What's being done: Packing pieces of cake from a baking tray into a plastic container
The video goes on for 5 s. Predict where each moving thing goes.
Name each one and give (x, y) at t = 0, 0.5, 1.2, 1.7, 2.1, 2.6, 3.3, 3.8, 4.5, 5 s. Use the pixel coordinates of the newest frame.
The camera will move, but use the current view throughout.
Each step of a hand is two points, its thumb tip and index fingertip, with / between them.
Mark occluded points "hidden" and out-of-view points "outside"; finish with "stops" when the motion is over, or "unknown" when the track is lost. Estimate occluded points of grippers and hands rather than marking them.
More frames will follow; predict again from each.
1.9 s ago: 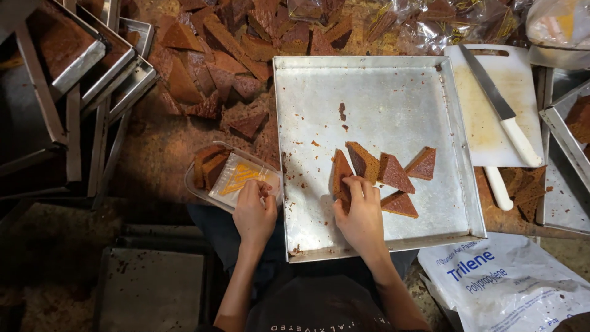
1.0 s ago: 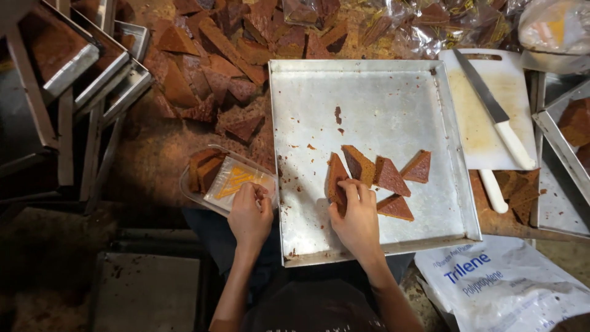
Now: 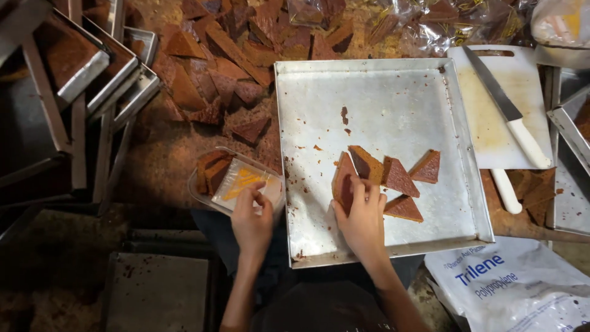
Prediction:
thick brown cake wedge: (366, 164) (366, 164) (368, 170) (361, 170) (305, 199) (309, 175) hidden hidden hidden hidden
triangular brown cake piece: (398, 176) (398, 176) (398, 176) (398, 176) (398, 176) (398, 176) (398, 176) (391, 173) (311, 205) (305, 184)
small clear plastic bag: hidden hidden hidden hidden (280, 196) (318, 184) hidden hidden hidden hidden
small clear plastic bag: hidden hidden hidden hidden hidden hidden hidden hidden (276, 202) (315, 192)
left hand: (263, 201)/(262, 202) (265, 200)/(268, 193) (259, 200)/(270, 184) (263, 200)/(271, 182) (281, 201)/(292, 172) (325, 232)/(337, 214) (274, 202)/(268, 198) (260, 208)/(253, 205) (274, 204)/(282, 184) (332, 246)/(347, 230)
right hand: (335, 205)/(349, 181) (354, 194)/(353, 177) (369, 173)/(373, 157) (351, 173)/(365, 158) (317, 217)/(313, 215) (322, 202)/(339, 193) (371, 178)/(378, 152) (378, 184)/(393, 170) (309, 227)/(327, 201) (330, 203)/(332, 183)

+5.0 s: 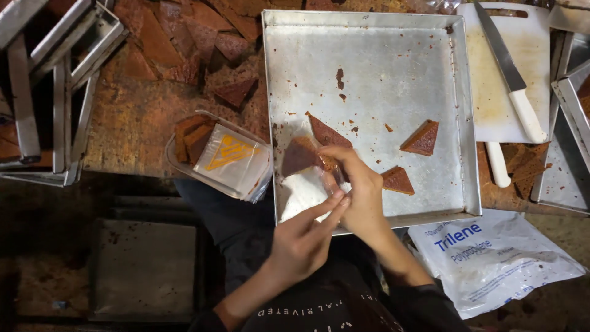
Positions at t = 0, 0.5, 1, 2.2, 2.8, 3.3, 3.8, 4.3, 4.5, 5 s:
triangular brown cake piece: (397, 181) (397, 181) (397, 181) (397, 181) (412, 165) (420, 171) (408, 175) (390, 175) (381, 179) (375, 180)
left hand: (328, 222)/(344, 206) (268, 167)/(254, 175) (243, 168)/(244, 170) (270, 171)/(262, 172) (241, 164)/(239, 176) (260, 173)/(266, 163) (252, 171)/(264, 154) stops
right hand: (326, 176)/(330, 154) (405, 137)/(428, 107) (423, 137)/(436, 133) (393, 183)/(398, 155) (393, 177)/(397, 160) (397, 174)/(406, 165) (393, 174)/(397, 170) (380, 172)/(396, 169) (379, 173)/(393, 173) (371, 176)/(383, 172)

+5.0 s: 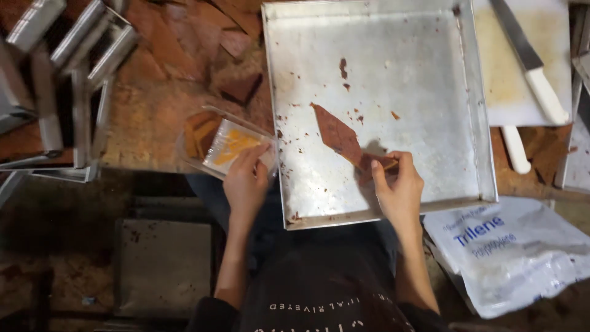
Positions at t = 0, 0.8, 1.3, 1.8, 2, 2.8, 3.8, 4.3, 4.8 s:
triangular brown cake piece: (376, 164) (372, 169) (371, 170) (367, 176) (310, 187) hidden hidden hidden hidden
left hand: (259, 162)/(267, 147) (260, 165)/(270, 151) (257, 166)/(268, 149) (255, 172)/(263, 151) (279, 183)/(286, 161) (280, 178)/(281, 170) (258, 172)/(255, 171) (256, 162)/(257, 162) (260, 169)/(261, 163)
right hand: (375, 163)/(387, 159) (369, 164)/(381, 159) (372, 165)/(381, 160) (371, 183)/(379, 168) (321, 205)/(327, 192) (353, 145)/(379, 103) (341, 178)/(346, 152) (345, 176)/(350, 153) (319, 168)/(316, 143)

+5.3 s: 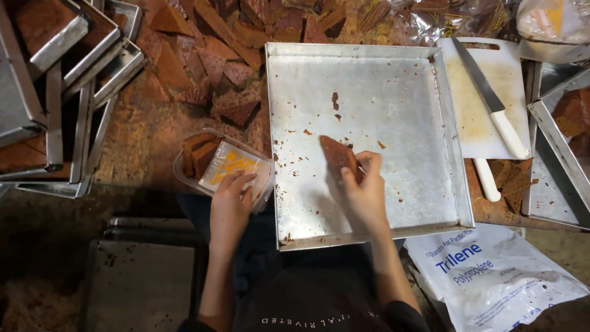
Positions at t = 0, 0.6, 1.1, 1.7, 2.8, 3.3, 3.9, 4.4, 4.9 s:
diamond-shaped brown cake piece: (339, 160) (349, 166) (328, 161) (369, 167) (342, 177) (287, 201) (334, 182) hidden hidden
small triangular brown cake piece: hidden hidden hidden hidden (345, 124) (345, 124) (345, 124) (339, 123) (336, 154)
small clear plastic bag: hidden hidden hidden hidden hidden (278, 187) (329, 188) hidden hidden
left hand: (250, 189)/(254, 176) (254, 189)/(252, 183) (253, 187)/(254, 182) (252, 187)/(253, 181) (251, 190)/(257, 176) (269, 203)/(276, 175) (303, 232)/(316, 227) (268, 181)/(252, 186) (266, 182)/(251, 189)
right hand: (344, 170)/(353, 159) (360, 168)/(365, 154) (323, 167)/(337, 147) (381, 160)/(374, 145) (360, 181)/(370, 162) (294, 227)/(298, 217) (336, 197)/(338, 189) (349, 144)/(349, 119) (331, 168)/(348, 151)

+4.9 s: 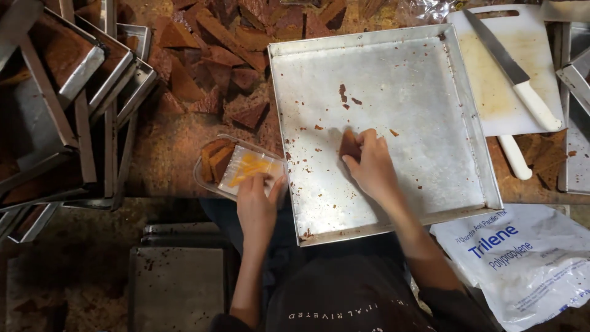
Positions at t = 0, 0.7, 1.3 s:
small triangular brown cake piece: (349, 145) (354, 165) (355, 165)
left hand: (282, 179)/(269, 187) (269, 187)/(270, 175) (268, 191)/(274, 180)
right hand: (346, 160)/(361, 140) (357, 171)/(362, 156) (355, 174)/(365, 159)

